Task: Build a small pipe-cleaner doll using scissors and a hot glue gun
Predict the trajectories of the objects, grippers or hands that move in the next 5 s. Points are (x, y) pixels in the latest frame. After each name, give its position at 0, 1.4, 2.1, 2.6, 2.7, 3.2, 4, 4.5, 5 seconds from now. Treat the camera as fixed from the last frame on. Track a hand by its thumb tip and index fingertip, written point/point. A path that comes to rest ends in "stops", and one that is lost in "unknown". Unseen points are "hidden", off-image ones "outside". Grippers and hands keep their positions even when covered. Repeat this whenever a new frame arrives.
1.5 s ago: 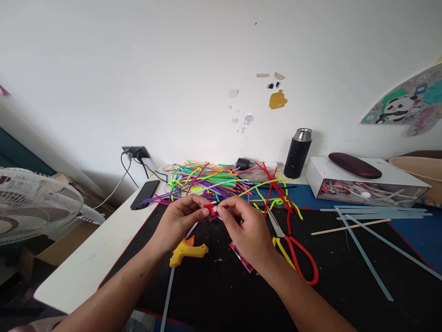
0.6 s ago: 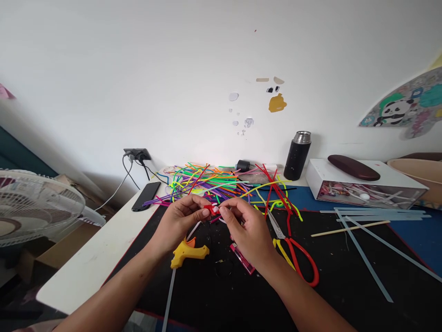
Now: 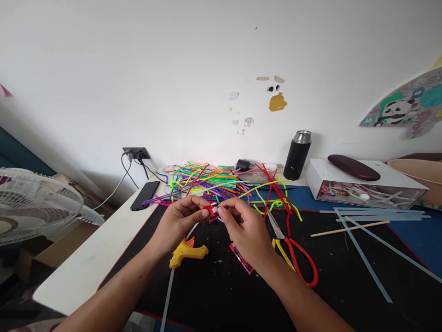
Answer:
small red pipe-cleaner doll part: (211, 210) (209, 211) (210, 212) (208, 212) (209, 209) (213, 223) stops
left hand: (211, 212)/(209, 209) (212, 211)/(209, 209) (212, 213)/(208, 210) (208, 213)/(205, 210) (207, 211)/(204, 208) (213, 224)/(214, 224) (210, 211)/(210, 214) (195, 195)/(194, 197) (219, 217)/(222, 221)
right hand: (219, 207)/(217, 211) (216, 210)/(215, 213) (216, 211)/(214, 215) (215, 212)/(214, 214) (219, 208)/(217, 211) (231, 195)/(228, 203) (246, 184)/(241, 192) (263, 175)/(257, 185) (258, 177)/(253, 186)

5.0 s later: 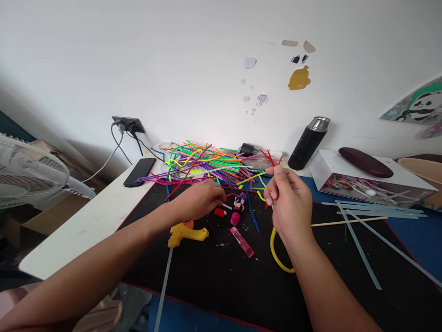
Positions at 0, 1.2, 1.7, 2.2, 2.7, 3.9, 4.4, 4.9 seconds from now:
small red pipe-cleaner doll part: hidden (217, 194) (221, 194) (218, 194) (217, 191) (222, 218) (221, 213) (221, 213)
left hand: (221, 201)/(224, 206) (213, 198)/(216, 194) (219, 192)/(225, 196) (217, 191)/(220, 189) (219, 193)/(220, 192) (222, 219)/(223, 218) (198, 233)/(200, 227) (200, 242)/(204, 239)
right hand: (276, 163)/(267, 173) (263, 169)/(255, 178) (242, 182)/(234, 192) (249, 179)/(241, 186) (247, 181)/(239, 188) (237, 186)/(231, 194) (243, 183)/(236, 189) (236, 188)/(231, 192)

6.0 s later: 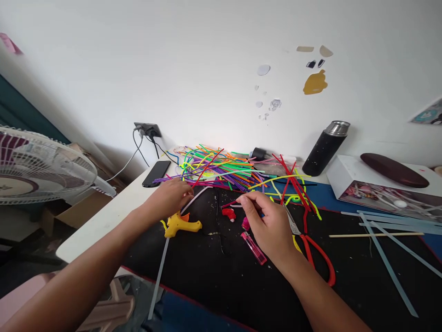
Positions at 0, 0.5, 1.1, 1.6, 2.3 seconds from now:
yellow hot glue gun: (179, 225) (179, 225) (179, 225) (179, 225) (184, 213)
pale pink pipe cleaner: (196, 196) (197, 189) (195, 184) (180, 191) hidden
left hand: (193, 197)/(192, 200) (194, 190)/(193, 192) (195, 179)/(192, 181) (185, 167)/(182, 168) (186, 214)/(198, 206)
right hand: (242, 197)/(237, 203) (237, 201)/(234, 208) (237, 203)/(233, 211) (235, 205)/(231, 213) (232, 207)/(229, 213)

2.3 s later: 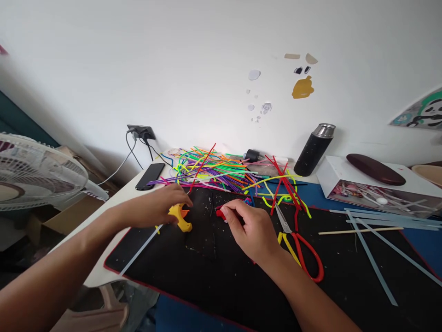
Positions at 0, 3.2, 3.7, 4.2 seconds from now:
yellow hot glue gun: (178, 216) hidden (153, 218) (165, 221)
right hand: (224, 208)/(221, 214) (172, 198)/(165, 197) (185, 189)/(185, 191) (228, 184)/(226, 188)

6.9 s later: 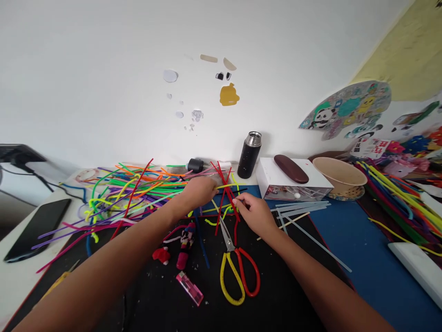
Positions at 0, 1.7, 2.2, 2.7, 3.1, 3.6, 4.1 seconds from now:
long yellow pipe cleaner: (222, 187) (264, 288) (266, 271) (227, 227) stops
right hand: (235, 200)/(234, 204) (256, 230)/(259, 250) (259, 229)/(265, 244) (256, 222)/(257, 218) (231, 242)/(233, 243) (224, 250)/(224, 252) (194, 261)/(194, 269)

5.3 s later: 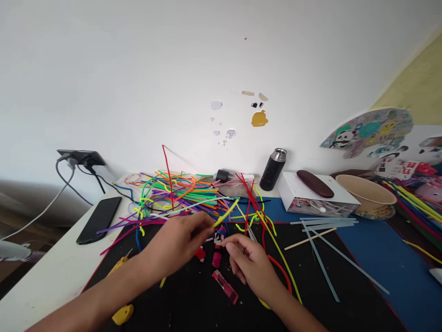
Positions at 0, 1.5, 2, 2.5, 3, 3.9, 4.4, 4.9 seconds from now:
long yellow pipe cleaner: (282, 258) (282, 258) (308, 282) (309, 288) (294, 294) (275, 306) (289, 281) (307, 276)
long yellow pipe cleaner: (204, 234) (290, 273) (291, 278) (299, 281) (288, 288) (268, 286) (286, 273) (304, 272)
right hand: (226, 240)/(220, 247) (276, 233)/(283, 243) (267, 233)/(272, 232) (274, 233)/(279, 240) (263, 255)/(269, 264) (260, 280)/(276, 299) (279, 271)/(286, 293) (292, 260)/(302, 284)

